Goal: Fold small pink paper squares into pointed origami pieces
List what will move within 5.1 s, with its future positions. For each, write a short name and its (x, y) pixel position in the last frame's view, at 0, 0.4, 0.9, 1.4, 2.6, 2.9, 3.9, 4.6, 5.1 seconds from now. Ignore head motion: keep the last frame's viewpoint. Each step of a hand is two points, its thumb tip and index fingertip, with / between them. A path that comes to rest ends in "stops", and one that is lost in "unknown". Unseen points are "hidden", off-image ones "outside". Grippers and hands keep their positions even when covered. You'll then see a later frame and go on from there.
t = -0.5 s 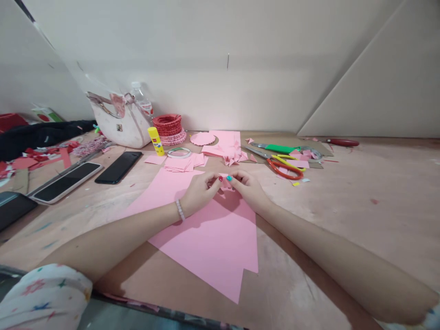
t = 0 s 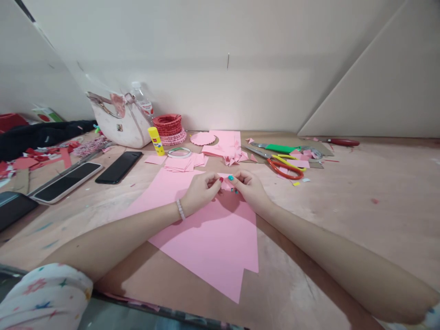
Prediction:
left hand: (225, 180)/(223, 188) (224, 178)/(222, 185) (225, 183)/(222, 188) (222, 179)/(221, 188) (222, 178)/(219, 187) (224, 180)/(224, 189) (218, 190)/(222, 185) (221, 185)/(224, 190) (220, 185)/(218, 192)
right hand: (228, 176)/(234, 185) (229, 175)/(230, 181) (228, 179)/(229, 185) (230, 179)/(230, 179) (228, 183)/(228, 186) (229, 182)/(231, 186) (225, 187)/(225, 188) (230, 184)/(226, 180) (232, 187)/(225, 185)

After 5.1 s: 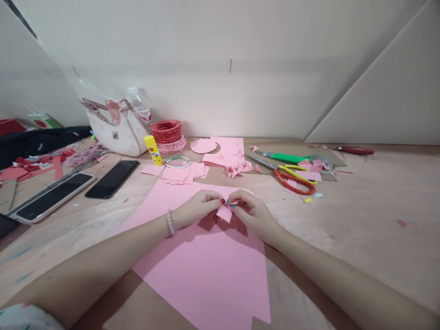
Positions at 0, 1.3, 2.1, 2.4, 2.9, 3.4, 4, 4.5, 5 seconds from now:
small pink paper square: (225, 211) (229, 217) (228, 220) (228, 219) (228, 218) (225, 192) (228, 199) stops
left hand: (222, 204)/(220, 212) (222, 213)/(220, 217) (220, 214)/(220, 220) (220, 213)/(218, 217) (220, 213)/(219, 217) (221, 191)/(220, 202) (226, 205)/(225, 214) stops
right hand: (236, 207)/(228, 205) (234, 208)/(228, 206) (232, 210)/(226, 204) (229, 203)/(227, 200) (229, 201)/(225, 199) (235, 205)/(224, 197) (233, 198)/(232, 201) (234, 198)/(232, 202) (230, 200)/(229, 194)

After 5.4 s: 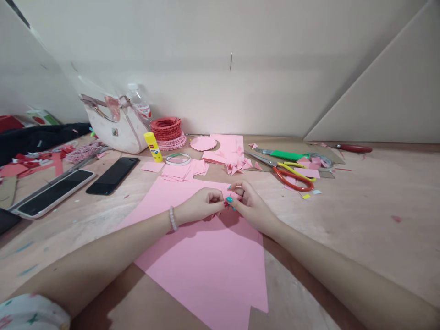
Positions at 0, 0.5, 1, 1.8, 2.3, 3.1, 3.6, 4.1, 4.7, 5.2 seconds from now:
small pink paper square: (230, 196) (228, 196) (227, 196) (225, 200) (224, 205) (223, 205) (222, 204) (219, 199) (222, 205) (223, 206)
left hand: (228, 205)/(223, 210) (228, 201)/(224, 212) (223, 202)/(214, 207) (223, 191)/(215, 203) (224, 196)/(220, 206) (226, 198)/(220, 205) (225, 197)/(219, 204) (221, 193)/(218, 201) (227, 201)/(222, 208) (229, 201)/(224, 210)
right hand: (229, 197)/(230, 190) (229, 199)/(227, 191) (231, 202)/(227, 190) (230, 196)/(232, 211) (230, 199)/(234, 211) (230, 196)/(233, 211) (230, 198)/(231, 211) (229, 197)/(228, 192) (230, 198)/(228, 196) (233, 195)/(229, 192)

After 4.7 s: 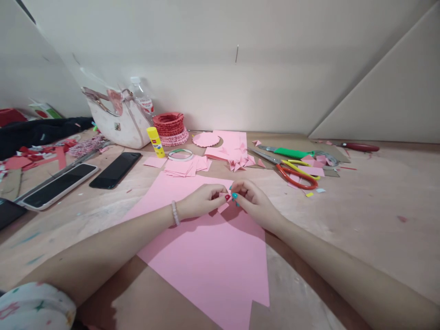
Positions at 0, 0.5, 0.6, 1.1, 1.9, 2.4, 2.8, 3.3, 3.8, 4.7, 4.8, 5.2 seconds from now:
small pink paper square: (225, 201) (226, 202) (226, 201) (230, 193) (232, 189) (231, 191) (228, 188) (229, 188) (227, 192) (222, 198) (222, 199) (227, 198)
left hand: (231, 197)/(225, 204) (232, 197)/(227, 206) (233, 197)/(227, 206) (232, 192)/(230, 201) (231, 193)/(228, 193) (231, 196)/(228, 195) (227, 191)/(224, 190) (229, 192)/(225, 191) (231, 192)/(230, 199) (225, 195)/(223, 203) stops
right hand: (234, 194)/(231, 192) (236, 191)/(233, 188) (236, 191)/(233, 188) (233, 193)/(231, 182) (240, 192)/(228, 184) (235, 196)/(227, 185) (234, 189)/(233, 193) (235, 188)/(235, 195) (238, 192)/(232, 194) (236, 207)/(230, 214) (236, 207)/(228, 212) (238, 198)/(228, 200)

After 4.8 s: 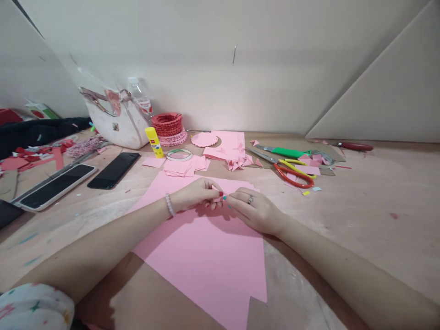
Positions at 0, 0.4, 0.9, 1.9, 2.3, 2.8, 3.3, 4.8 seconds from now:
small pink paper square: hidden hidden hidden hidden hidden hidden (184, 163) (240, 188)
left hand: (225, 195)/(221, 203) (227, 195)/(223, 202) (226, 204)/(232, 212) (226, 193)/(227, 203) (187, 172)/(186, 174) (183, 169)/(177, 175) (178, 165)/(179, 169) (235, 194)/(239, 201)
right hand: (234, 206)/(226, 211) (236, 197)/(226, 199) (231, 193)/(225, 188) (244, 179)/(251, 156) (248, 182)/(243, 166) (247, 183)/(240, 173) (246, 184)/(238, 175) (242, 179)/(244, 169)

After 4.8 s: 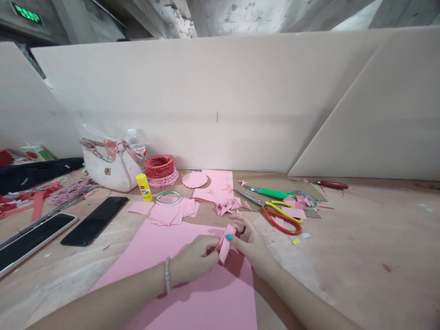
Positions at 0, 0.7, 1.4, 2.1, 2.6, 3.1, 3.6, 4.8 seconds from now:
small pink paper square: (226, 244) (229, 254) (227, 253) (226, 254) (223, 259) (217, 276) (218, 278) (221, 285)
left hand: (221, 253)/(226, 260) (221, 254)/(217, 259) (220, 248)/(215, 264) (223, 247)/(220, 264) (219, 255)/(219, 270) (212, 267)/(215, 282) (213, 268)/(214, 279) (213, 270)/(209, 282)
right hand: (228, 233)/(230, 219) (229, 235)/(229, 245) (222, 240)/(221, 246) (222, 240)/(224, 249) (220, 246)/(222, 255) (211, 264)/(214, 271) (213, 265)/(217, 275) (211, 268)/(216, 276)

